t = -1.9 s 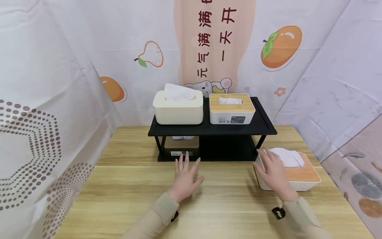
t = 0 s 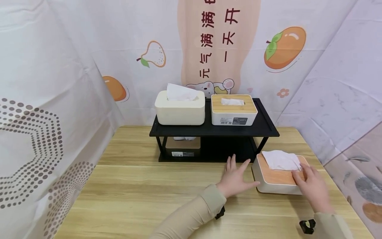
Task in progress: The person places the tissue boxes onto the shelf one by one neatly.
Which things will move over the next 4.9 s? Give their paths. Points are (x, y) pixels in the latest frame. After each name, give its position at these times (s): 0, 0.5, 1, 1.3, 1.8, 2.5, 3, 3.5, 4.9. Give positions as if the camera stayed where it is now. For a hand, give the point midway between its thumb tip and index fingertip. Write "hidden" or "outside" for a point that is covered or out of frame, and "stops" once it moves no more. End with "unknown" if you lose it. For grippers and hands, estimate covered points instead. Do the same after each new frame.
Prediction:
white tissue box with orange-brown wooden lid: (284, 173) (271, 173) (260, 172) (257, 172) (259, 171) (256, 173) (249, 167) (234, 157) (231, 150)
left hand: (255, 172) (256, 177) (250, 178) (246, 177) (244, 177) (242, 179) (232, 174) (219, 163) (216, 151)
right hand: (299, 169) (285, 170) (273, 168) (270, 169) (275, 174) (272, 179) (263, 173) (247, 162) (244, 152)

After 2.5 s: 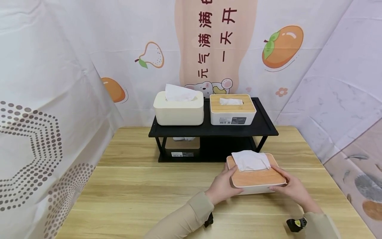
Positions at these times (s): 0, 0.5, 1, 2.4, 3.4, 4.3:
white tissue box with orange-brown wooden lid: (255, 172) (248, 167) (233, 156) (230, 150) stops
left hand: (241, 179) (232, 173) (218, 163) (215, 150) (221, 161) (223, 166)
right hand: (271, 178) (262, 172) (247, 162) (243, 151) (245, 157) (238, 164)

